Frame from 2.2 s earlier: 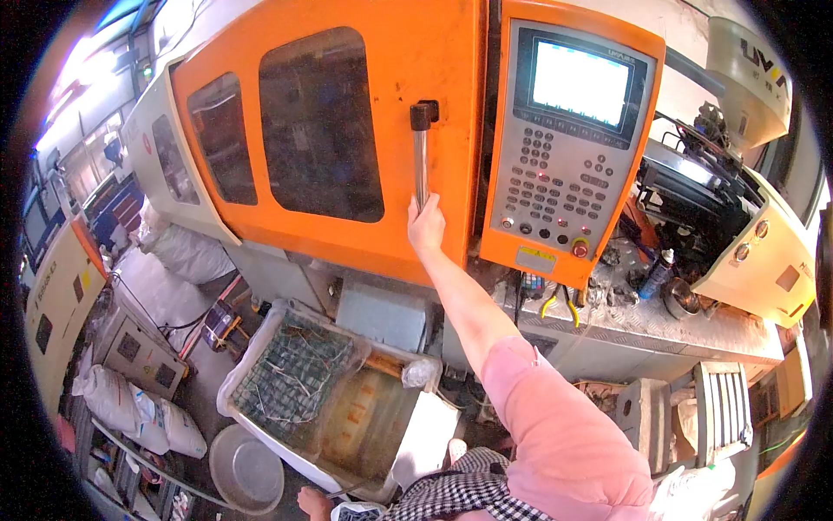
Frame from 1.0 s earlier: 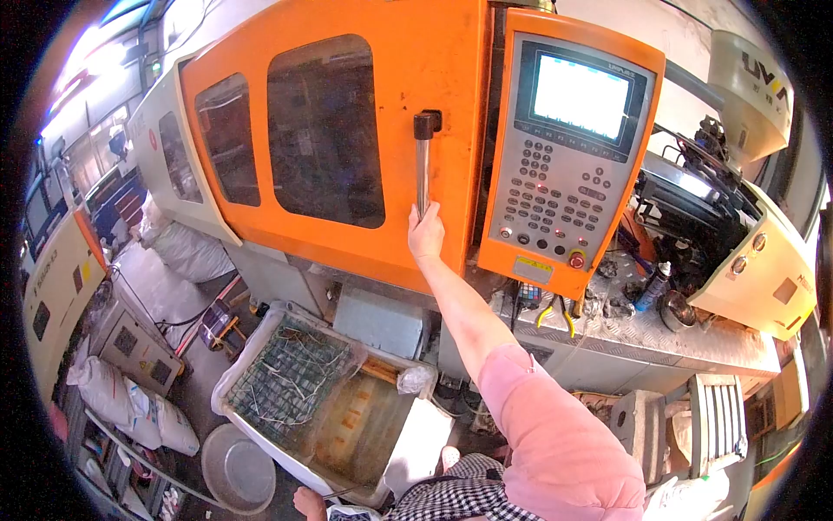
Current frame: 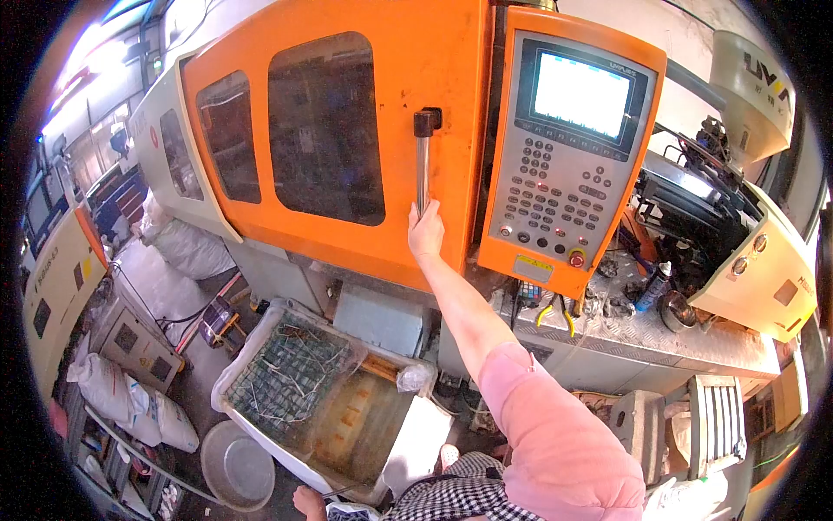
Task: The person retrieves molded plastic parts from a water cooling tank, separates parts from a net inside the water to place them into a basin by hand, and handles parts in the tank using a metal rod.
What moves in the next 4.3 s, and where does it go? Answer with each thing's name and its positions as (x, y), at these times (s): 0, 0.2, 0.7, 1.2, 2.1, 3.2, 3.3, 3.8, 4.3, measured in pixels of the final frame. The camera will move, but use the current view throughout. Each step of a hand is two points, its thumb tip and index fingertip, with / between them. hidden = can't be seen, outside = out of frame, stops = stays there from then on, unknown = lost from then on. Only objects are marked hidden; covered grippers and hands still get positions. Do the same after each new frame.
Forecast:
left hand: (327, 497)/(303, 491) (328, 496)/(304, 492) (327, 497)/(305, 493) (313, 490)/(307, 491) stops

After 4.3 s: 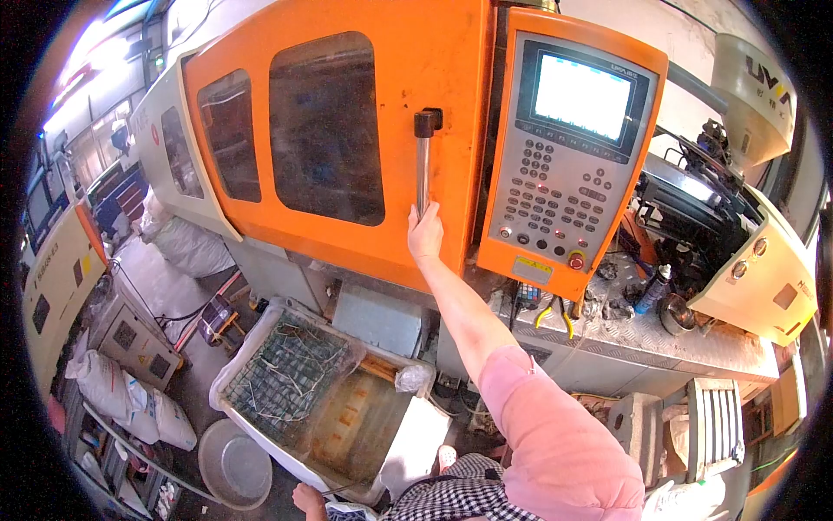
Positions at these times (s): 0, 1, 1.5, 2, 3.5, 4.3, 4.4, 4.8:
long metal rod: (338, 488) (339, 489) (340, 488) (345, 490) (349, 491) (348, 471) (348, 471) (353, 455)
left hand: (309, 487)/(307, 490) (311, 488)/(308, 491) (312, 488)/(309, 491) (323, 492)/(316, 492) (335, 511)/(325, 501) (323, 508)/(326, 508) (332, 512)/(329, 513) (348, 499)/(343, 501)

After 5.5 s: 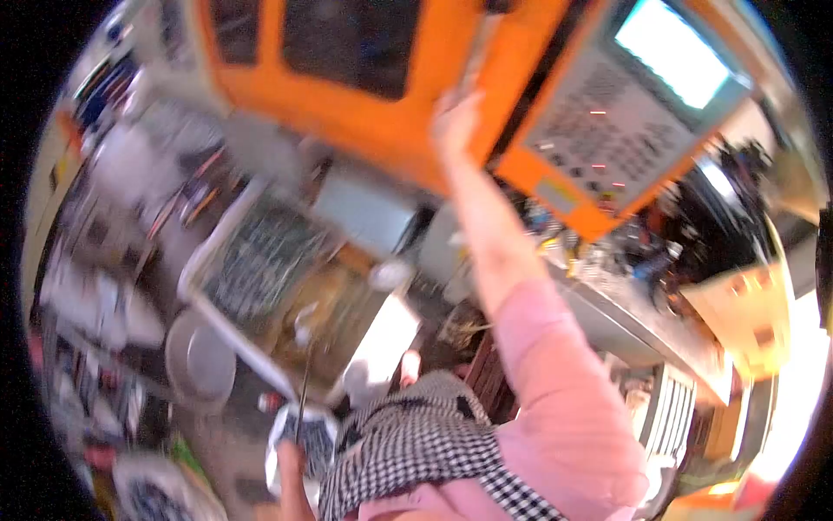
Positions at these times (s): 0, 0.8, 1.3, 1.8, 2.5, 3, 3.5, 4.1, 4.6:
long metal rod: (306, 384) (290, 368) (296, 362) (295, 369) (278, 374) (283, 368) (293, 348) (300, 337) (299, 329)
gray molded plastic part: (303, 331) (287, 335) (287, 326) (281, 322) (272, 316) (275, 315) (283, 299) (290, 272) hidden
left hand: (301, 444)/(297, 448) (310, 423)/(307, 425) (306, 404)/(301, 407) (297, 427)/(298, 430) (293, 426)/(295, 429) (300, 415)/(298, 419) (307, 394)/(307, 396) (316, 391)/(313, 392) (313, 373)/(311, 377)

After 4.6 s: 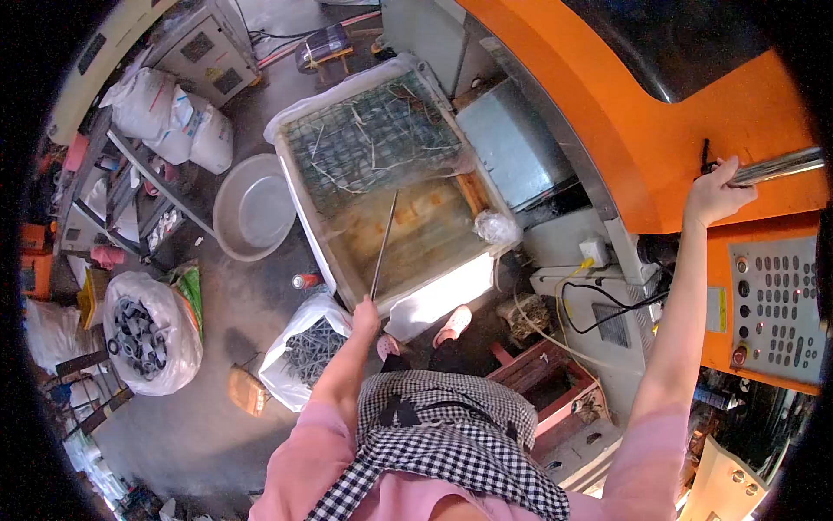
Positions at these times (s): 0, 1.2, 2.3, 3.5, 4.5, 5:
long metal rod: (384, 247) (394, 234) (413, 233) (416, 227) (345, 280) (320, 321)
left hand: (374, 302)/(369, 303) (388, 289)/(383, 291) (399, 299)/(394, 295) (410, 286)/(403, 278) (354, 351)/(344, 343) (310, 407)/(307, 398)

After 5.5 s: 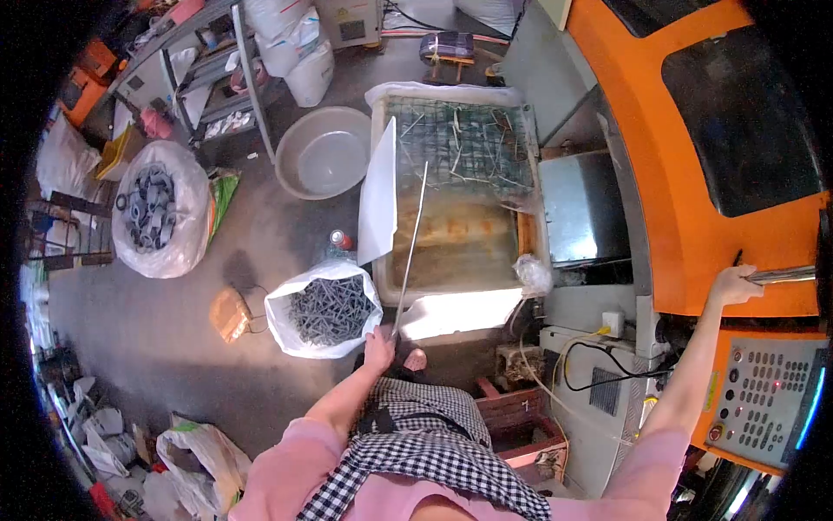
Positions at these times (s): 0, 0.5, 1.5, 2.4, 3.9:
large clear bag of gray parts: (161, 210) (161, 210) (161, 210) (161, 210) (98, 191)
left hand: (391, 341)/(376, 325) (337, 387)/(333, 380) (201, 409)/(203, 411) (154, 281)/(153, 289) (84, 244)/(75, 238)
right hand: (753, 258)/(757, 280) (745, 268)/(756, 287) (271, 334)/(277, 323) (251, 189)/(260, 186) (141, 154)/(156, 141)

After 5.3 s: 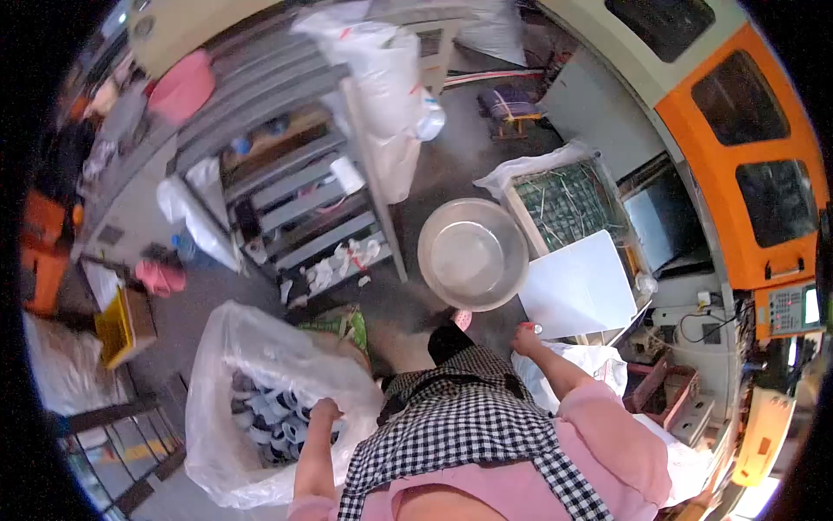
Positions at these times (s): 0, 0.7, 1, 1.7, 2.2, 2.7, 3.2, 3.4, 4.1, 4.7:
white mesh net: (534, 164) (534, 164) (534, 164) (534, 164) (534, 164) (534, 164) (534, 164) (534, 164) (551, 197) (555, 219)
green wire grid: (564, 206) (564, 206) (564, 206) (564, 206) (564, 206) (564, 206) (564, 206) (564, 206) (578, 208) (585, 226)
small stool with purple cushion: (512, 107) (512, 107) (512, 107) (512, 107) (512, 107) (512, 116) (512, 126) (506, 137) hidden hidden
left hand: (344, 415)/(332, 407) (515, 213)/(503, 208) (506, 154)/(511, 166) (462, 79)/(466, 87) (519, 84)/(519, 88) (593, 82)/(588, 84) (563, 122)/(561, 125) (546, 141)/(538, 151) (550, 169)/(557, 180) (566, 196)/(569, 201)
right hand: (514, 347)/(520, 346) (540, 311)/(539, 310) (525, 290)/(523, 288) (527, 97)/(534, 101) (576, 103)/(569, 104) (574, 86)/(570, 87) (510, 158)/(509, 157) (503, 159)/(502, 164) (516, 193)/(526, 196) (530, 183)/(533, 190)

